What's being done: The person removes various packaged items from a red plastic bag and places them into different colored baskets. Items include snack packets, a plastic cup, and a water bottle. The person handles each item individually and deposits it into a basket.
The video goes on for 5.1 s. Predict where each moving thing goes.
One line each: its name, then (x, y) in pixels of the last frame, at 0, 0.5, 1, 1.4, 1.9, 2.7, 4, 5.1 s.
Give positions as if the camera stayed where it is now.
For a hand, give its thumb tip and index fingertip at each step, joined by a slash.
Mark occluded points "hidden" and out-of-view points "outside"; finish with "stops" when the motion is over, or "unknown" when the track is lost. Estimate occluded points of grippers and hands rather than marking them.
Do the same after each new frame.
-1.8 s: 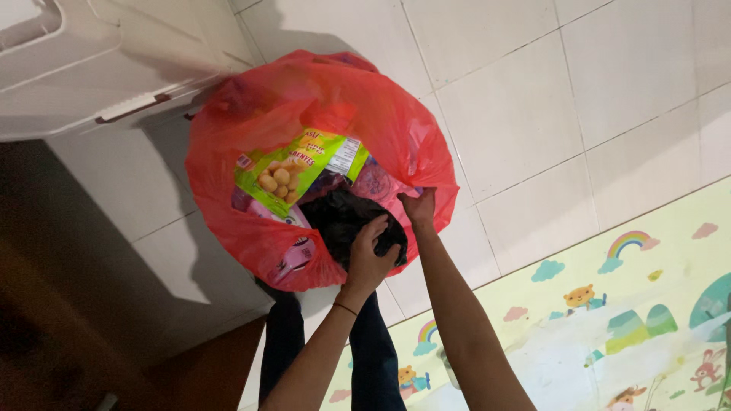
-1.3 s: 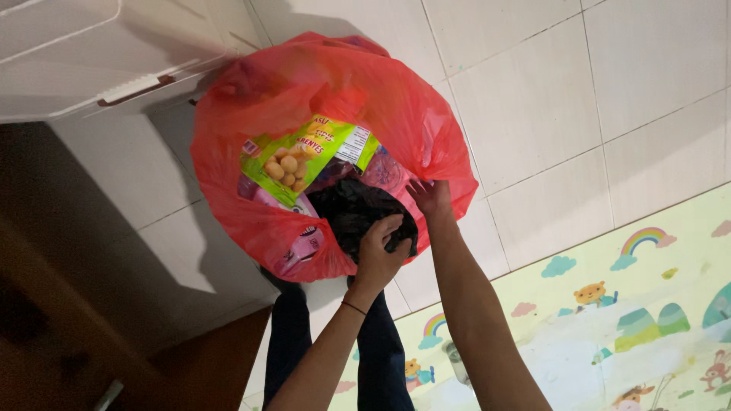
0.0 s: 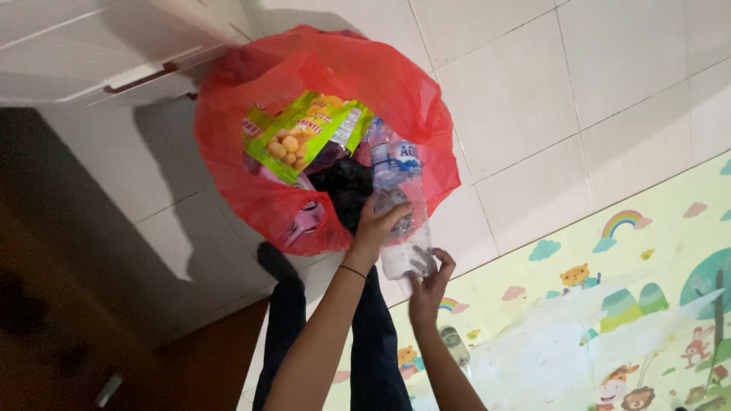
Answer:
large clear plastic water bottle with blue label: (400, 203) (392, 243) (390, 290) (399, 319) outside hidden hidden hidden
left hand: (408, 207)/(399, 192) (400, 260)/(392, 240) (402, 309)/(386, 267) (410, 362)/(377, 277) outside/(420, 370) unknown
right hand: (407, 270)/(433, 252) (399, 242)/(403, 226) (401, 286)/(400, 262) (417, 328)/(420, 285) outside/(521, 399) unknown

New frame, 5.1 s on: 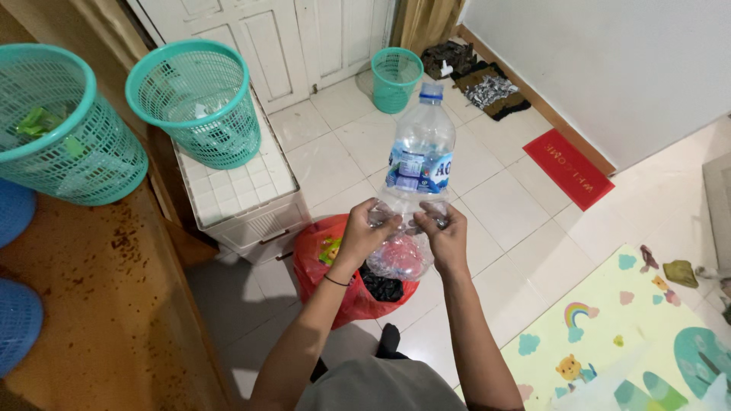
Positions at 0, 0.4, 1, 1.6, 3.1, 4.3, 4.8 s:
large clear plastic water bottle with blue label: (415, 190) (411, 190) (405, 207) (401, 208) (405, 232) (408, 236) (411, 205)
left hand: (399, 218)/(392, 212) (406, 224)/(397, 185) (404, 204)/(394, 187) (401, 206)/(391, 174) (415, 198)/(401, 185) (411, 219)/(411, 214) (400, 219)/(403, 210)
right hand: (418, 213)/(421, 203) (411, 220)/(416, 203) (402, 213)/(410, 202) (401, 227)/(406, 201) (413, 205)/(426, 177) (421, 210)/(420, 209) (428, 216)/(425, 199)

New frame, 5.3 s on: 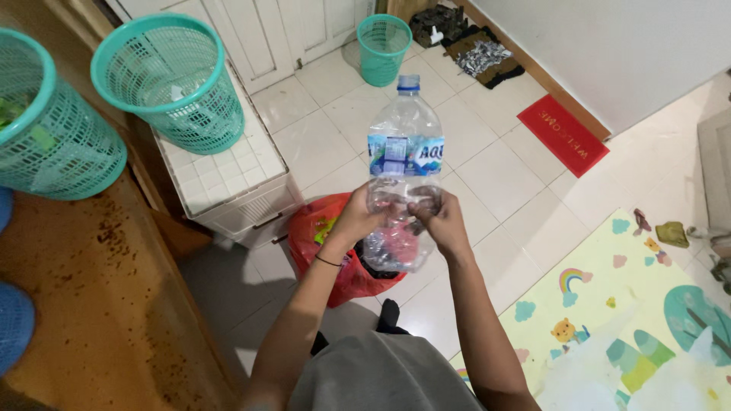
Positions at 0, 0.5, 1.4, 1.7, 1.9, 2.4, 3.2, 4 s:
large clear plastic water bottle with blue label: (403, 180) (391, 145) (411, 157) (417, 138) (413, 132) (383, 114) (393, 177) (381, 225)
left hand: (397, 209)/(394, 187) (381, 207)/(381, 181) (383, 236)/(396, 186) (399, 230)/(394, 182) (386, 206)/(383, 184) (361, 198)/(349, 173) (388, 226)/(367, 194) (379, 230)/(364, 185)
right hand: (410, 205)/(411, 195) (433, 230)/(422, 203) (426, 215)/(429, 217) (412, 223)/(415, 215) (399, 219)/(399, 206) (401, 219)/(464, 184) (415, 221)/(406, 199) (402, 235)/(395, 224)

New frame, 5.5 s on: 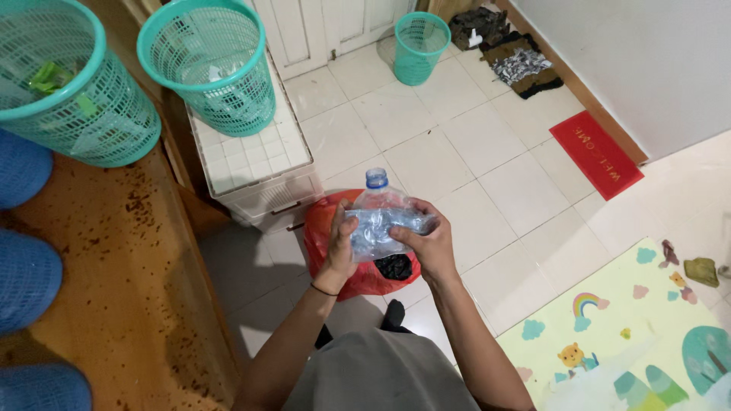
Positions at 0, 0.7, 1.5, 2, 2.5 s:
large clear plastic water bottle with blue label: (383, 223) (388, 228) (313, 275) (209, 355) outside
left hand: (354, 218)/(357, 211) (371, 237)/(376, 222) (305, 291)/(302, 276) (195, 380)/(195, 355) outside
right hand: (392, 232)/(403, 199) (400, 232)/(410, 222) (324, 270)/(316, 250) (223, 342)/(213, 324) outside/(99, 390)

